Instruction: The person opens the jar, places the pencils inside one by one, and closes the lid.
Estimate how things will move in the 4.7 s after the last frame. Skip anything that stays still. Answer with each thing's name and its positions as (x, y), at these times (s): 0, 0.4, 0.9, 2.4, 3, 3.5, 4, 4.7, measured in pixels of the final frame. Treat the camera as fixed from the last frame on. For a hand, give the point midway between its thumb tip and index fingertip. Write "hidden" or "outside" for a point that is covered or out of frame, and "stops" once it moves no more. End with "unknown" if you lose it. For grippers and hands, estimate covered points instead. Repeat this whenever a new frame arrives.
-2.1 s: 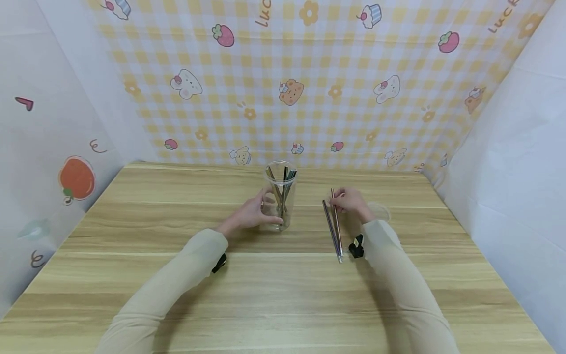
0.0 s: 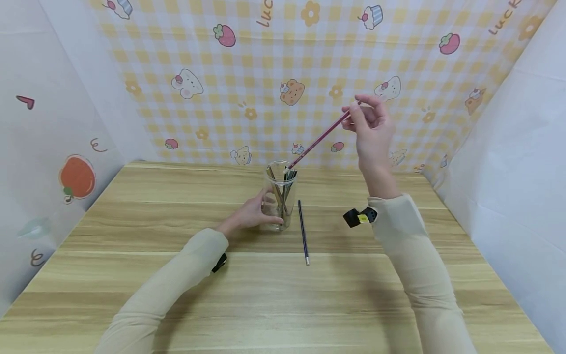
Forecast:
red pencil: (324, 136) (301, 152) (287, 170) (283, 194) stops
dark blue pencil: (303, 232) (303, 232) (303, 232) (303, 232) (303, 232) (303, 232) (305, 232) (315, 232)
right hand: (350, 99) (314, 118) (292, 135) (290, 143) (304, 171) (300, 203) (297, 209) (305, 213)

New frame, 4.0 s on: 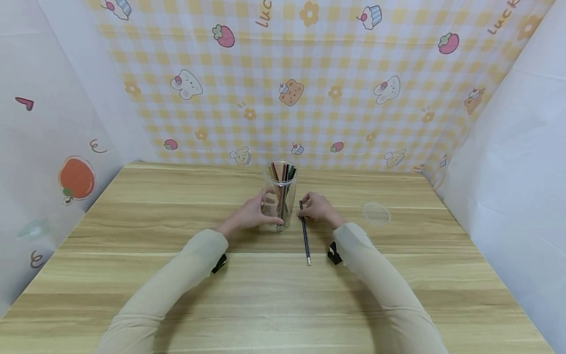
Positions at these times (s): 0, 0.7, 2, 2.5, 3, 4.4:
dark blue pencil: (305, 232) (315, 232) (332, 176) (337, 156) (317, 153) (283, 196)
right hand: (297, 209) (305, 214) (337, 154) (364, 128) (347, 129) (286, 171)

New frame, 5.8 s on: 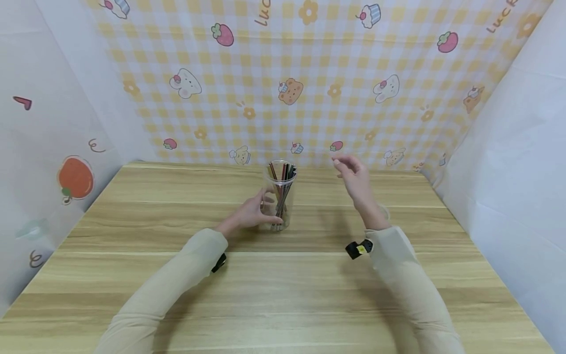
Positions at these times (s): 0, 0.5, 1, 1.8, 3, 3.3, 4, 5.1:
translucent round jar lid: (377, 212) (377, 212) (375, 212) (369, 201) (340, 186) (326, 180) (313, 174) (280, 166)
right hand: (333, 159) (361, 189) (372, 212) (371, 199) (341, 184) (328, 178) (312, 169) (271, 164)

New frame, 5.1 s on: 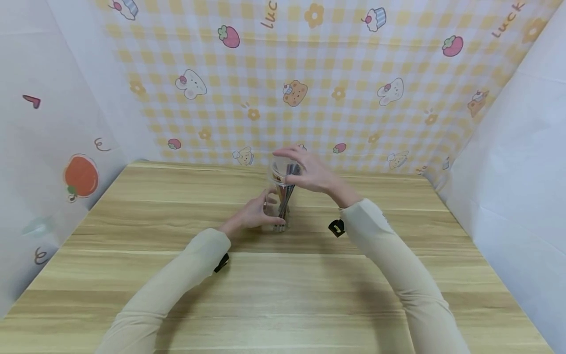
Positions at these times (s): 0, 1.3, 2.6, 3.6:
right hand: (275, 166) (268, 170) stops

